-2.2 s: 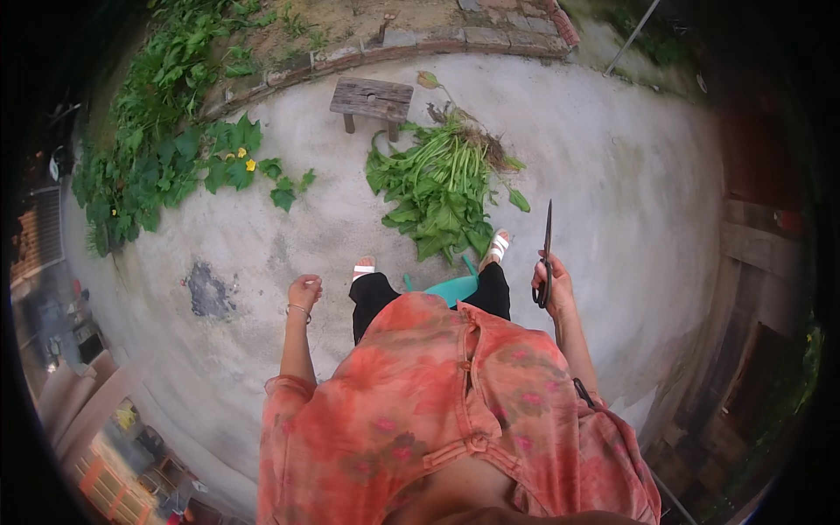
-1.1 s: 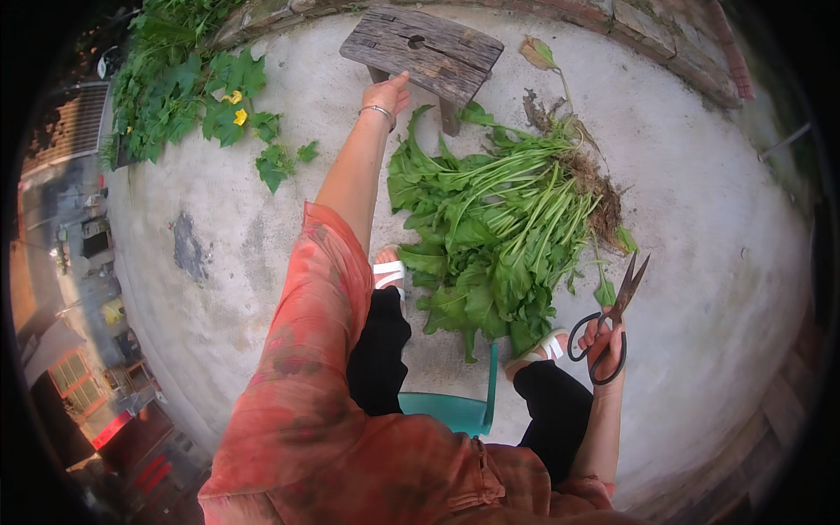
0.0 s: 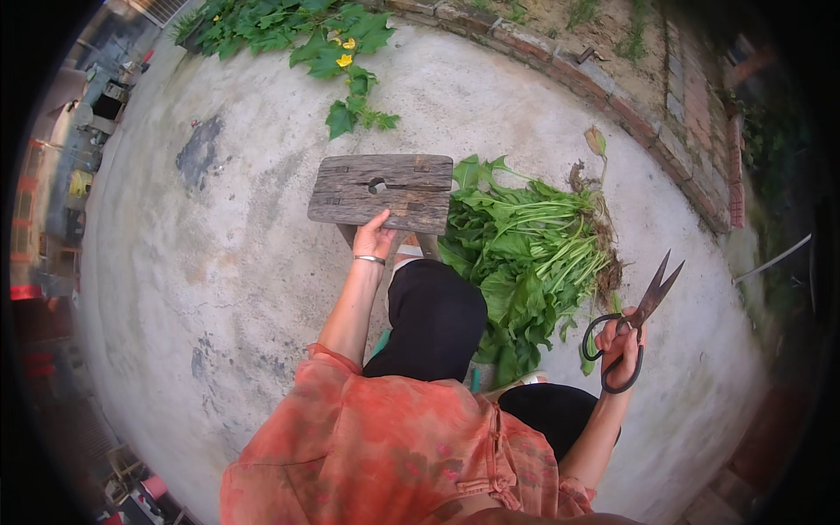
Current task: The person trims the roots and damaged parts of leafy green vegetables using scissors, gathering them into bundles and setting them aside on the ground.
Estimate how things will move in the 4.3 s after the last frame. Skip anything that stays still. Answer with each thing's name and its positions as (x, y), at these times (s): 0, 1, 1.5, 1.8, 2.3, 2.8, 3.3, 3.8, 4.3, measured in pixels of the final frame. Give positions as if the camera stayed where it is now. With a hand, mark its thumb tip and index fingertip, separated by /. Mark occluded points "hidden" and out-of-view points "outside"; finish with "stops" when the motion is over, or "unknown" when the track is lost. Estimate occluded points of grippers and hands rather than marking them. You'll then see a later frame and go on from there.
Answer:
black-handled metal scissors: (633, 323) (653, 339) (661, 359) (656, 351) (660, 346) (706, 353) (715, 350) (640, 332) (645, 326)
small wooden stool: (381, 193) (336, 192) stops
slender bunch of leafy greens: (512, 210) (515, 204) (514, 210) (525, 203) (601, 179) (585, 251) (576, 276) (565, 258) (565, 248)
left hand: (385, 210)/(384, 203) (531, 166)/(523, 171) (531, 229)/(529, 202) (553, 217)/(550, 209) (612, 213)/(619, 207) (589, 283)/(599, 275) (636, 329)/(640, 310) (656, 257)/(640, 264) (658, 244)/(642, 246)
right hand: (636, 332)/(628, 314) (652, 334)/(647, 325) (660, 359)/(655, 347) (653, 350)/(647, 341) (655, 336)/(662, 331) (692, 346)/(715, 338) (703, 342)/(715, 330) (647, 343)/(635, 323) (643, 330)/(644, 309)

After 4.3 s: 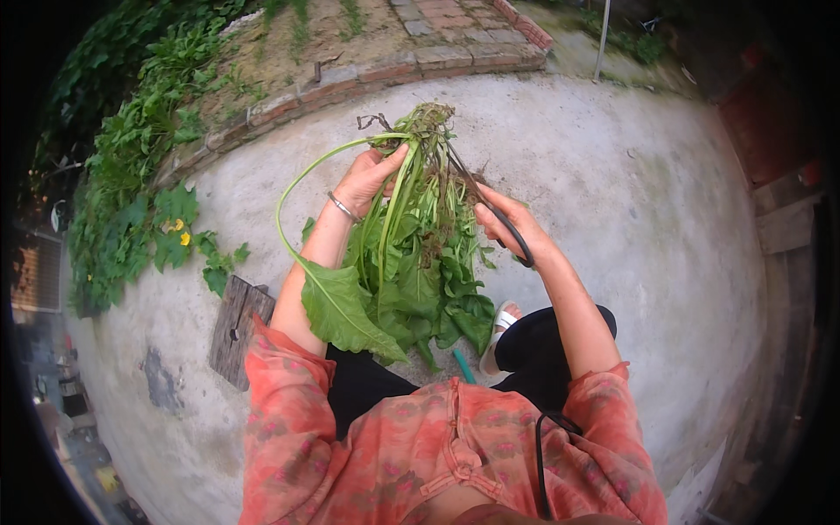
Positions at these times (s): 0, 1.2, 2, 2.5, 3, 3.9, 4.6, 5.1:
black-handled metal scissors: (483, 199) (483, 209) (553, 193) (538, 173) (515, 173) (529, 169) (566, 161) (530, 158)
slender bunch of leafy greens: (394, 217) (405, 234) (434, 230) (442, 238) (452, 244) (466, 254) (459, 242) (450, 255)
thin withered stem: (375, 123) (428, 136) (481, 149) (472, 145) (463, 148) (520, 122) (371, 134) (256, 204)
left hand: (408, 147)/(409, 160) (444, 171)/(436, 179) (491, 189)/(491, 169) (482, 170)/(490, 156) (481, 175)/(487, 176) (491, 184)/(482, 171) (321, 116)/(319, 125) (470, 205)/(437, 150)
right hand: (477, 206)/(475, 189) (470, 212)/(475, 198) (542, 183)/(531, 191) (514, 175)/(518, 164) (486, 190)/(496, 164) (498, 178)/(510, 158) (533, 165)/(548, 148) (498, 172)/(507, 147)

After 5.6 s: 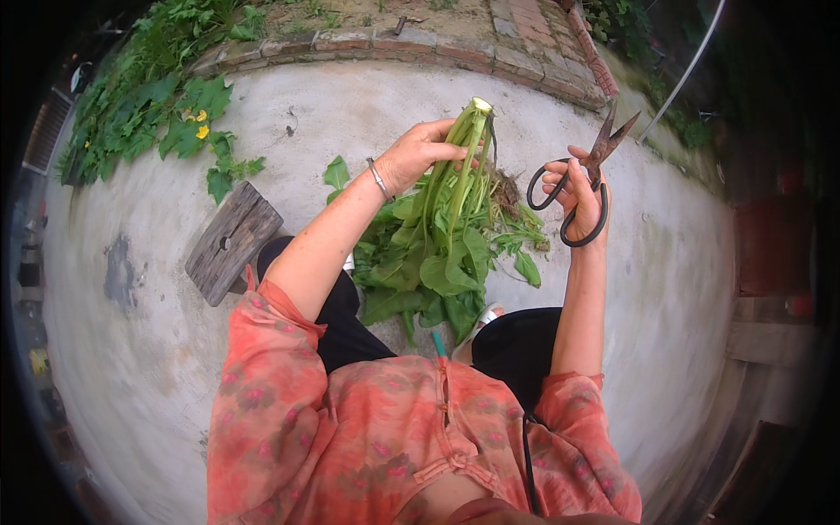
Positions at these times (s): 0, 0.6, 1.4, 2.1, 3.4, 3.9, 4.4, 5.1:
black-handled metal scissors: (589, 171) (503, 125) (598, 214) (574, 200) (574, 201) (584, 210) (589, 229) (586, 235)
slender bunch of leafy greens: (446, 203) (420, 209) (226, 205) (189, 307) (222, 252) stops
thick bunch of leafy greens: hidden hidden hidden hidden (419, 212) (419, 212) (427, 208) (436, 200)
left hand: (468, 152)/(480, 137) (444, 153)/(459, 143) (168, 106)/(202, 80) (139, 220)/(147, 219) (230, 121)/(215, 112) (438, 142)/(435, 138) (457, 192)/(447, 185) (463, 189)/(454, 175)
right hand: (573, 163)/(570, 151) (471, 145)/(483, 111) (590, 207)/(599, 197) (561, 207)/(566, 193) (562, 208)/(572, 197) (573, 219)/(586, 209) (578, 238)/(592, 224) (577, 246)/(588, 229)

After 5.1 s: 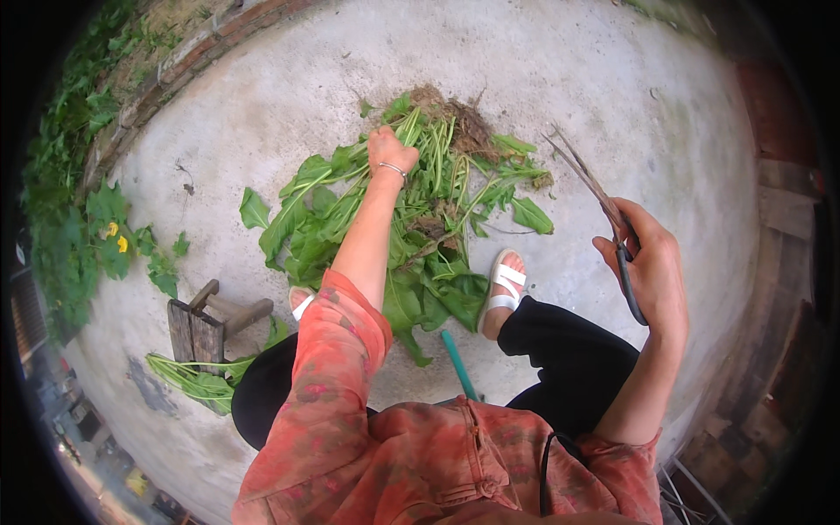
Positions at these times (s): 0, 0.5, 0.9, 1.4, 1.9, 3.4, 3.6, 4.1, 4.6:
black-handled metal scissors: (614, 220) (616, 207) (598, 196) (579, 196) (533, 207) (516, 224) (509, 226) (516, 227) (530, 222)
thick bunch of leafy greens: (381, 177) (387, 171) (369, 179) (330, 208) (364, 232) (402, 269) (404, 265) (392, 259) (411, 260)
muddy root stub: (425, 101) (388, 29) outside outside (386, 1) (502, 106) (496, 105) (504, 103) (526, 117)
left hand: (407, 152)/(389, 136) (377, 139)/(381, 100) (301, 125)/(326, 68) (235, 140)/(265, 88) (370, 191)/(373, 127) (463, 267)/(476, 213) (454, 262)/(469, 206) (441, 254)/(463, 201) (470, 259)/(491, 216)
right hand: (603, 245)/(616, 207) (605, 228)/(619, 197) (583, 219)/(594, 182) (561, 217)/(565, 174) (524, 237)/(520, 180) (500, 235)/(502, 214) (500, 235)/(503, 219) (504, 237)/(507, 219) (517, 233)/(526, 239)

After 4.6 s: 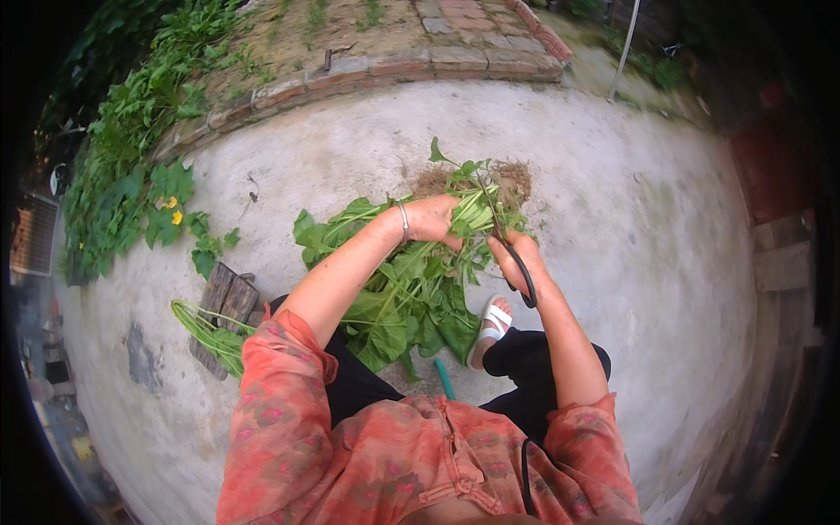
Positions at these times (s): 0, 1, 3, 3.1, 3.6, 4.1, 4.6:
black-handled metal scissors: (501, 238) (521, 201) (447, 201) (449, 199) (489, 181) (511, 181) (512, 177)
thick bunch of leafy greens: (423, 256) (425, 238) (423, 209) (422, 208) (402, 229) (405, 233) (398, 237)
muddy root stub: (512, 184) (491, 122) stops
left hand: (459, 251)/(476, 229) (448, 210)/(453, 180) (444, 190)/(437, 178) (444, 189)/(436, 176) (425, 198)/(410, 184) (428, 216)/(404, 170) (424, 221)/(411, 169)
right hand: (491, 241)/(500, 252) (500, 212)/(503, 192) (420, 219)/(457, 174) (420, 216)/(455, 169) (462, 179)/(473, 165) (483, 178)/(494, 165) (492, 179)/(500, 163)

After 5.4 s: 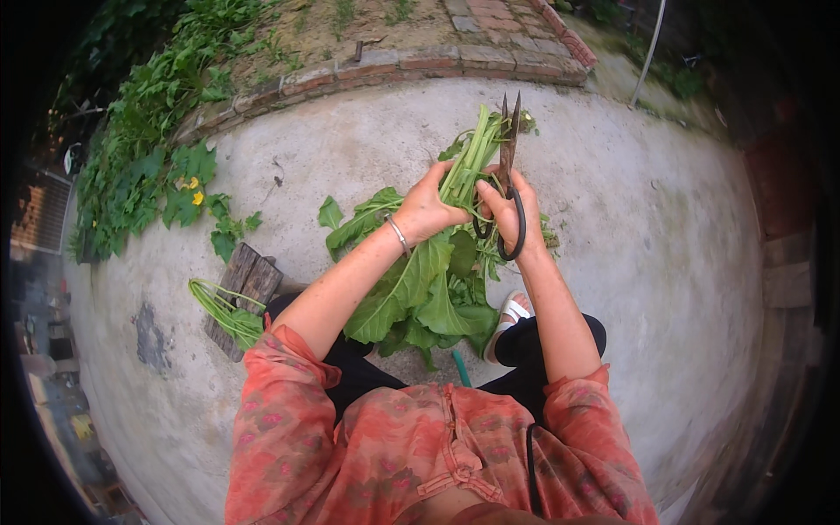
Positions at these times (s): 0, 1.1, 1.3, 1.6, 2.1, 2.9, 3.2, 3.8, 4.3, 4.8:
black-handled metal scissors: (504, 180) (602, 173) (573, 175) (514, 184) (495, 192) (560, 183) (572, 175) (603, 170) (574, 169) (558, 173)
thick bunch of leafy greens: (440, 226) (406, 223) (407, 219) (427, 232) (443, 231) (421, 227) (407, 220) (378, 162) (262, 205) (218, 348)
left hand: (469, 215)/(455, 167) (436, 218)/(431, 157) (436, 212)/(429, 149) (451, 218)/(447, 174) (458, 215)/(466, 197) (440, 214)/(444, 182) (433, 206)/(430, 177) (411, 130)/(390, 108) (251, 157)/(232, 156) (203, 307)/(200, 318)
right hand: (478, 185)/(485, 171) (589, 163)/(586, 158) (555, 173)/(563, 166) (482, 192)/(493, 172) (475, 205)/(477, 198) (543, 182)/(532, 173) (551, 166)/(549, 166) (582, 163)/(581, 164) (554, 162)/(558, 163) (540, 172)/(545, 173)

